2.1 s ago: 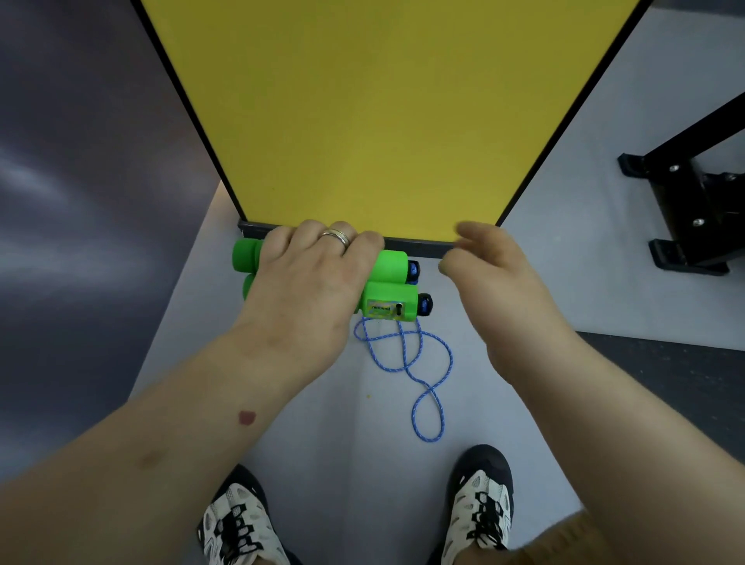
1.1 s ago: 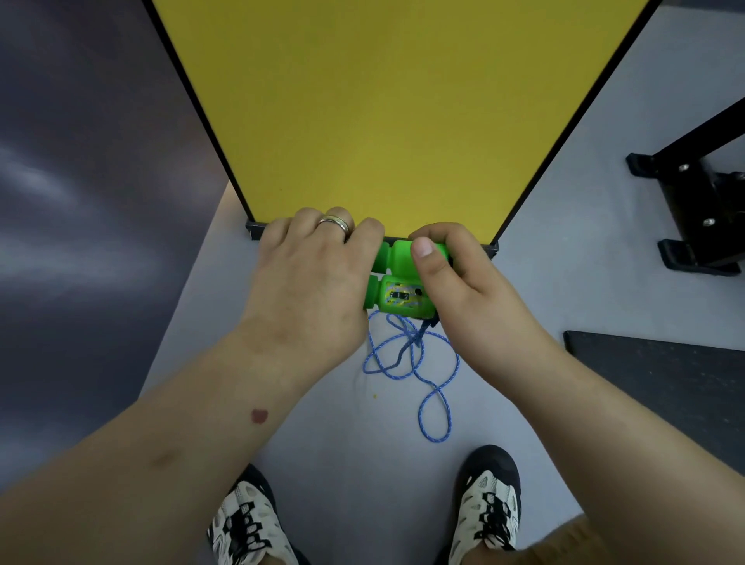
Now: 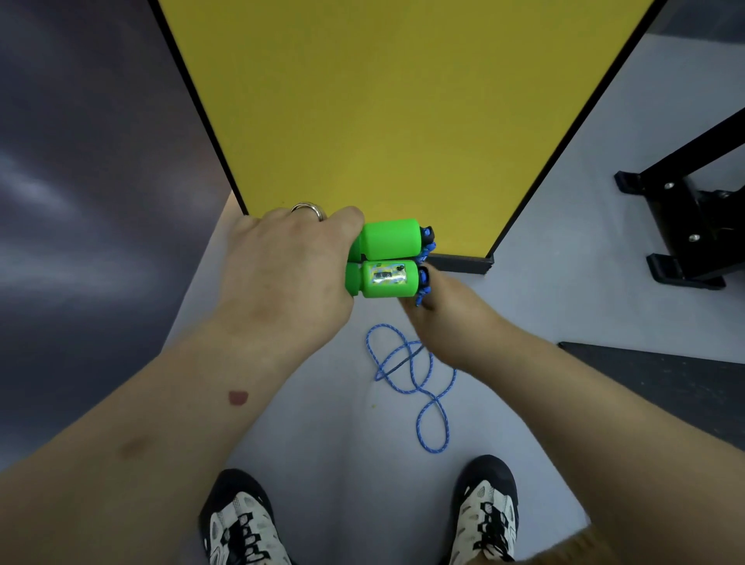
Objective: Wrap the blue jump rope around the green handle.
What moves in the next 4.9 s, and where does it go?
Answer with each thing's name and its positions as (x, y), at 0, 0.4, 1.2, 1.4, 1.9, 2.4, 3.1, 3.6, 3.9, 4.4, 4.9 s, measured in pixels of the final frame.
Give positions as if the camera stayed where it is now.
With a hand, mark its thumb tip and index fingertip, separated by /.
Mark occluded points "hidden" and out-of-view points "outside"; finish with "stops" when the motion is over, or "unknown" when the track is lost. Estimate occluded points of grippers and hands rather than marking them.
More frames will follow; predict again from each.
blue jump rope with green handles: (361, 261) (357, 268) (369, 272) (368, 263) (357, 275) (386, 289) (353, 253) (355, 265) (367, 275) (374, 269) (352, 254)
left hand: (324, 273)/(338, 242) (332, 283)/(337, 254) (346, 288)/(344, 259) (348, 283)/(343, 255) (329, 288)/(331, 264) (363, 308)/(367, 278) (325, 273)/(325, 246) (326, 280)/(329, 258) (330, 288)/(338, 271) (341, 284)/(345, 260) (320, 274)/(322, 250)
right hand: (403, 286)/(402, 295) (430, 276)/(425, 235) (452, 282)/(406, 269) (449, 284)/(426, 287) (406, 336)/(424, 348) (394, 216)/(405, 222) (391, 289)/(387, 318) (393, 251)/(386, 256) (413, 205)/(393, 201) (415, 253)/(405, 255) (388, 295)/(372, 315)

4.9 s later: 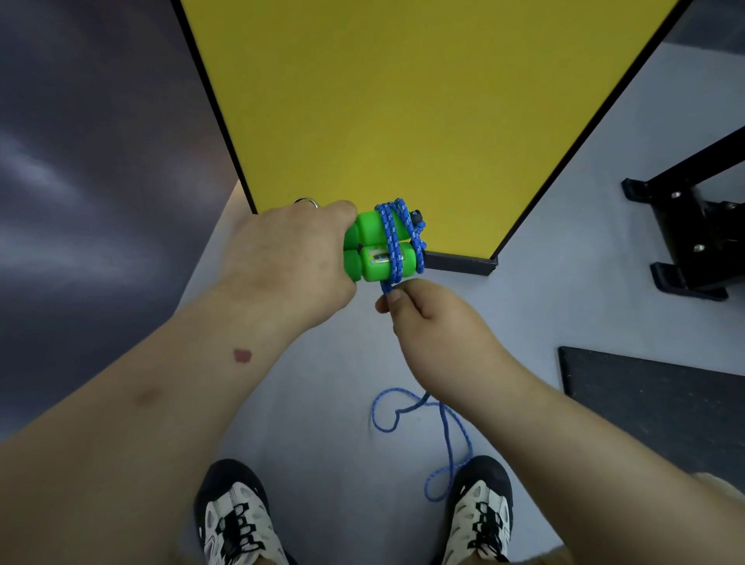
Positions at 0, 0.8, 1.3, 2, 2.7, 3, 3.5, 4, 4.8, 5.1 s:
blue jump rope with green handles: (363, 247) (376, 261) (385, 271) (364, 245) (385, 273) (386, 263) (387, 260) (389, 261) (362, 230) (378, 264)
left hand: (330, 266)/(333, 241) (343, 271)/(349, 253) (349, 280)/(358, 261) (328, 267)/(331, 242) (354, 277)/(366, 255) (354, 272)/(352, 249) (365, 281)/(361, 243) (332, 265)/(350, 250) (305, 246)/(318, 230) (333, 256)/(340, 250)
right hand: (397, 290)/(380, 310) (415, 185)/(387, 180) (391, 222)/(400, 226) (376, 297)/(387, 328) (381, 213)/(389, 206) (378, 205)/(395, 230) (394, 179)/(410, 212) (394, 196)/(423, 225) (370, 276)/(380, 308) (394, 205)/(352, 205)

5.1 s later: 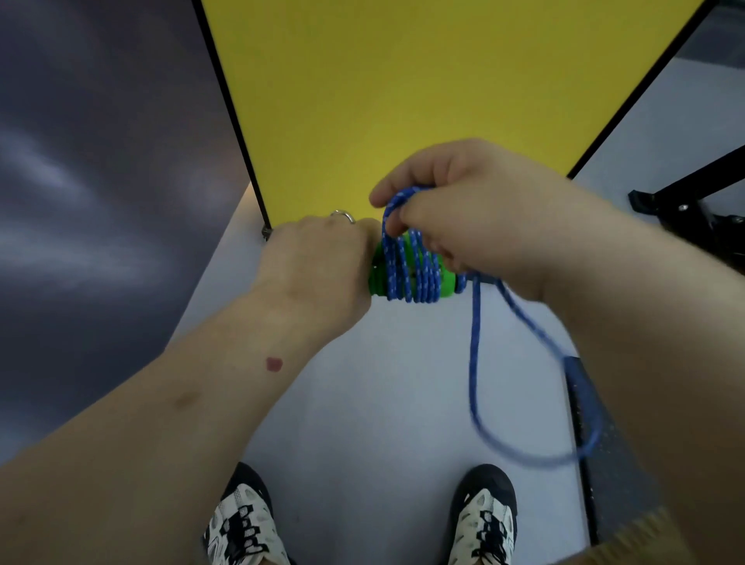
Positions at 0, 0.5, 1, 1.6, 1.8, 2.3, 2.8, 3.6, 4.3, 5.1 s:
blue jump rope with green handles: (393, 269) (394, 261) (402, 226) (386, 249) (404, 279) (411, 238) (375, 177) (350, 148) (356, 165) (394, 183)
left hand: (348, 260)/(356, 255) (377, 295)/(376, 238) (348, 248)/(363, 210) (355, 281)/(360, 232) (357, 288)/(377, 230) (373, 290)/(394, 209) (397, 213)/(367, 207) (397, 200)/(343, 172) (406, 196)/(362, 179) (423, 263)/(388, 216)
right hand: (412, 213)/(372, 212) (401, 210)/(416, 220) (422, 263)/(420, 281) (385, 273)/(411, 294) (385, 241)/(398, 232) (421, 235)/(440, 239) (406, 263)/(385, 277) (384, 243)/(393, 239) (407, 203)/(411, 198) (414, 228)/(392, 225)

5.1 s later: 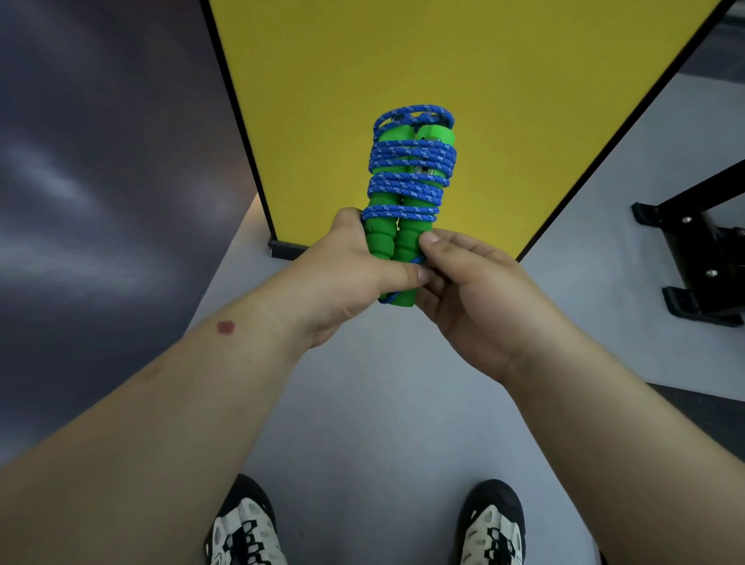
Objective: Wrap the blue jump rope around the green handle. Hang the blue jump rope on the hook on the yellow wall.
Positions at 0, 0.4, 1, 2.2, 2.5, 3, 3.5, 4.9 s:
blue jump rope with green handles: (404, 200) (405, 216) (403, 212) (399, 229) (408, 276) (384, 251) hidden hidden
left hand: (432, 278)/(397, 232) (414, 292)/(398, 247) (389, 288)/(404, 239) (433, 255)/(398, 203) (425, 242)/(404, 180) (386, 138)/(403, 125) unknown
right hand: (423, 244)/(402, 241) (405, 265)/(397, 251) (415, 265)/(397, 255) (427, 181)/(419, 193) (428, 160)/(419, 178) (453, 145)/(443, 129) unknown

